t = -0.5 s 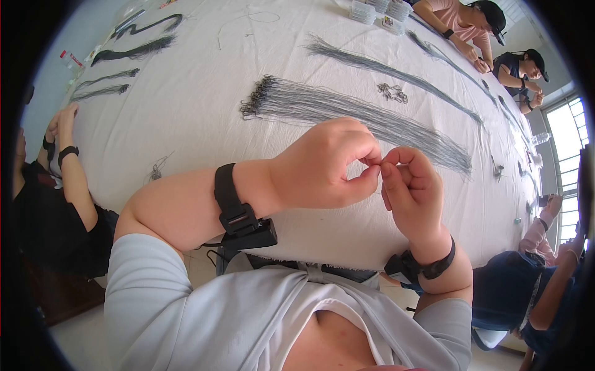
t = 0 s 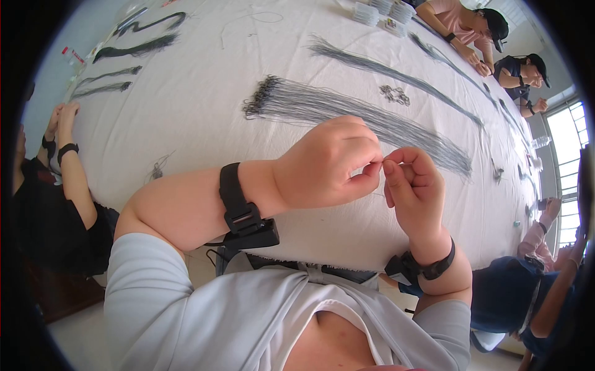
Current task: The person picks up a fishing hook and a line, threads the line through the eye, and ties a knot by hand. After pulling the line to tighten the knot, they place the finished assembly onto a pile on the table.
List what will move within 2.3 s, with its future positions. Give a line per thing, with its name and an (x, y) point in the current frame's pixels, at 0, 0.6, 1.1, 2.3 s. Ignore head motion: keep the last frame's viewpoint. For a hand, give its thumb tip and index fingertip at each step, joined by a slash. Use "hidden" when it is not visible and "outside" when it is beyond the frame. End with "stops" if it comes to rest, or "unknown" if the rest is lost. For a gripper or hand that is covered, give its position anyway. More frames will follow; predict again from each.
small fishing hook: (383, 160) (384, 157) (385, 152) (385, 172)
thin gray fishing line: (380, 194) (386, 176) (391, 160) (385, 176)
left hand: (370, 163)/(379, 162) (371, 161)/(380, 158) (370, 157)/(377, 155) (370, 180)/(376, 174)
right hand: (387, 164)/(387, 160) (386, 165)/(387, 154) (393, 169)/(398, 159) (393, 187)/(392, 178)

